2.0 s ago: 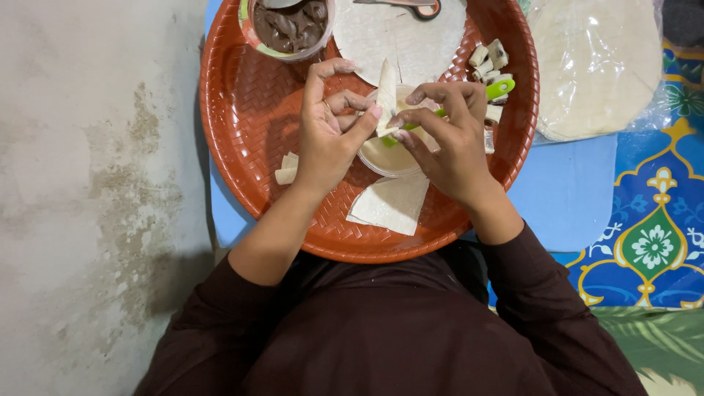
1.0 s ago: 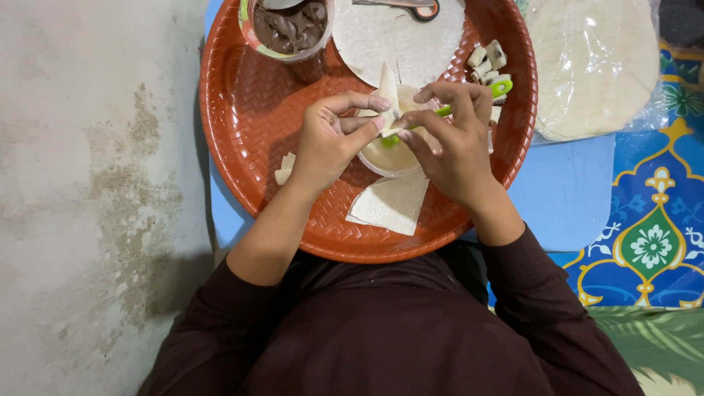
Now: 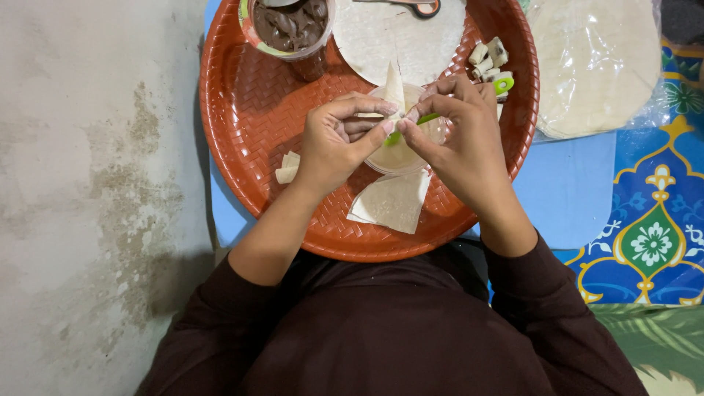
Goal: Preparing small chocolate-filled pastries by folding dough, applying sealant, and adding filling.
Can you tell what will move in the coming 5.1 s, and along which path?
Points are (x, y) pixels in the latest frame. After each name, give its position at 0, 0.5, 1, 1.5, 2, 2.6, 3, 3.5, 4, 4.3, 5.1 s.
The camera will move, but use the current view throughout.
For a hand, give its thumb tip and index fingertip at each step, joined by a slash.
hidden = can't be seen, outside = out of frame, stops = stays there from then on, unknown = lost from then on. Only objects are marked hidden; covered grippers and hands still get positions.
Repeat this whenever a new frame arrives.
small folded pastry: (394, 96) (389, 98) (390, 106) (396, 108) (400, 111) (396, 112) (398, 117) (397, 120) (395, 111) (388, 104) (373, 97)
left hand: (387, 119)/(386, 98) (383, 120)/(376, 91) (385, 126)/(368, 72) (385, 129)/(373, 72) (397, 136)/(380, 79) (387, 132)/(364, 66) (395, 132)/(368, 66) (393, 134)/(367, 67) (383, 121)/(361, 66) (377, 114)/(359, 69) (361, 109)/(340, 68)
right hand: (406, 122)/(409, 121) (403, 127)/(401, 129) (399, 130)/(406, 134) (404, 136)/(436, 101) (407, 138)/(455, 69) (399, 132)/(437, 70) (398, 129)/(442, 55) (402, 113)/(459, 46) (417, 107)/(476, 61) (461, 92)/(537, 55) (439, 130)/(435, 130)

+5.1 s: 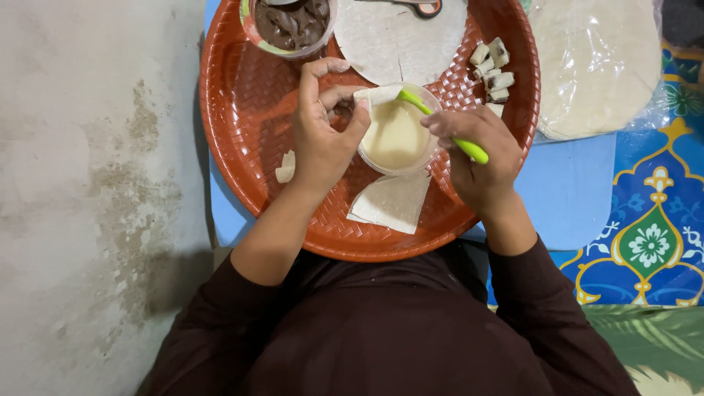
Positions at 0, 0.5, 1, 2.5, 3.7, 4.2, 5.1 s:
small folded pastry: (375, 96) (383, 103) (390, 111) (378, 116) (393, 116) (388, 130) (391, 137)
green silicone pastry brush: (438, 122) (506, 115) (501, 107) (463, 117) (481, 98) stops
left hand: (363, 108)/(342, 66) (372, 114)/(355, 66) (381, 125)/(367, 70) (377, 122)/(350, 56) (377, 115)/(359, 62) (381, 116)/(361, 64) (385, 125)/(367, 67)
right hand: (442, 130)/(437, 130) (569, 111)/(562, 107) (557, 100)/(545, 99) (473, 96)/(506, 69) (404, 124)/(401, 124) (402, 133)/(396, 133) (407, 145)/(402, 136)

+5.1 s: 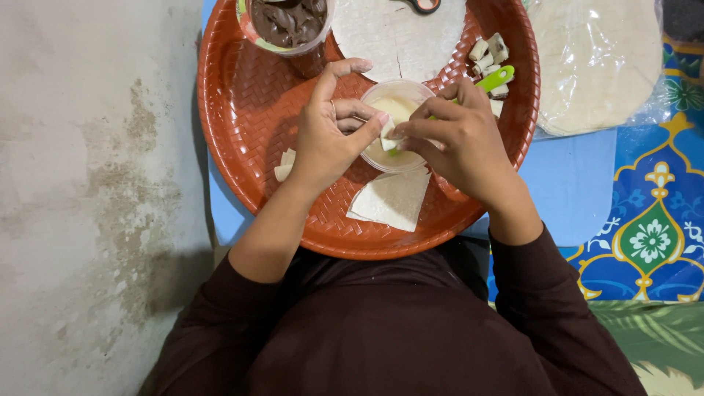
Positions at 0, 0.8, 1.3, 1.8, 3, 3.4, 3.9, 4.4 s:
small folded pastry: (388, 134) (395, 140) (396, 136) (405, 133) (405, 134) (411, 136) (401, 116) (398, 112)
left hand: (382, 122)/(363, 65) (387, 127)/(368, 61) (390, 128)/(369, 61) (394, 136)/(387, 82) (395, 146)/(361, 49) (409, 144)/(402, 95) (399, 124)/(390, 114) (394, 125)/(392, 109)
right hand: (404, 143)/(399, 134) (404, 149)/(415, 136) (402, 145)/(420, 103) (407, 141)/(429, 95) (411, 132)/(438, 76) (421, 128)/(431, 90) (423, 106)/(438, 73) (405, 128)/(452, 71)

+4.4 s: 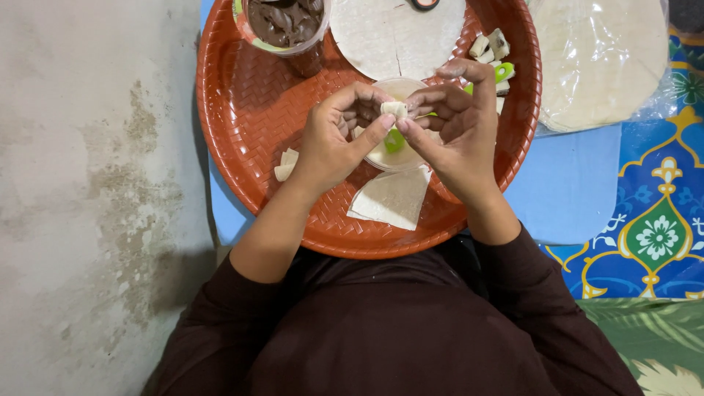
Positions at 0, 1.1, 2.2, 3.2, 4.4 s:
small folded pastry: (394, 112) (399, 118) (411, 108) (391, 116) (562, 58)
left hand: (390, 125)/(387, 109) (389, 133)/(393, 113) (379, 117)/(386, 89) (382, 124)/(372, 74) (360, 96)/(354, 68)
right hand: (401, 127)/(446, 70) (401, 128)/(462, 86) (416, 118)/(477, 58) (406, 122)/(458, 77) (550, 73)/(666, 7)

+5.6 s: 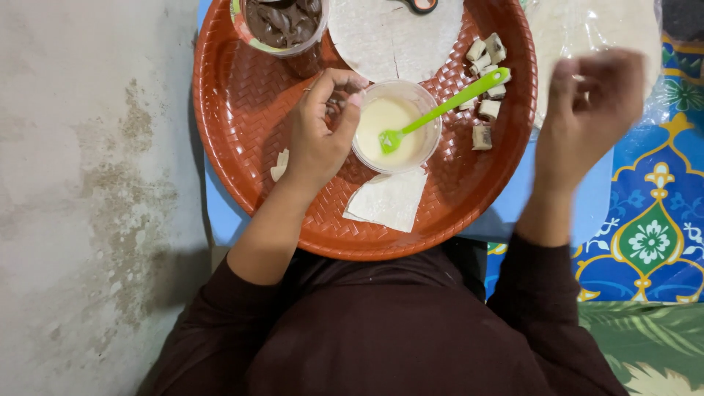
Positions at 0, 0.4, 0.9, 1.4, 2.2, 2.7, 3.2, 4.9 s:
green silicone pastry brush: (444, 108) (444, 108) (444, 108) (444, 108) (444, 108) (438, 105) (363, 109) (326, 110)
clear plastic cup of pale sealant: (396, 126) (396, 126) (396, 126) (396, 126) (396, 126) (388, 123) (316, 118) (271, 130)
wedge-shaped pastry wrapper: (389, 199) (389, 199) (389, 199) (389, 199) (387, 194) (352, 167) (236, 131) (220, 43)
left hand: (359, 103)/(364, 88) (372, 105)/(362, 106) (309, 123)/(316, 118) (300, 178)/(300, 155) (377, 211)/(376, 196) (331, 173)/(344, 151) (217, 151)/(214, 118) (215, 70)/(200, 33)
right hand: (550, 65)/(566, 74) (430, 113)/(443, 114) (410, 184)/(411, 177) (440, 163)/(434, 152) (412, 194)/(411, 186) (427, 131)/(427, 111) (354, 138)/(362, 99) outside

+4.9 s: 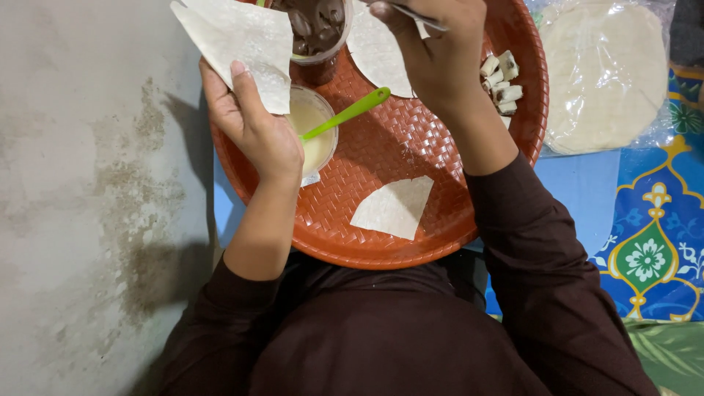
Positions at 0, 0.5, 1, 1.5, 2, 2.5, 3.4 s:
wedge-shaped pastry wrapper: (246, 46) (250, 48) (248, 45) (375, 86) (399, 105) (401, 108) (395, 93)
metal spoon: (409, 12) (408, 11) (439, 46) (462, 72) (464, 93) (473, 95) (503, 105)
left hand: (238, 72)/(227, 36) (241, 72)/(232, 35) (243, 71)/(226, 34) (348, 89)/(352, 62) (377, 100)/(381, 82) (382, 105)/(385, 86) (375, 97)/(393, 78)

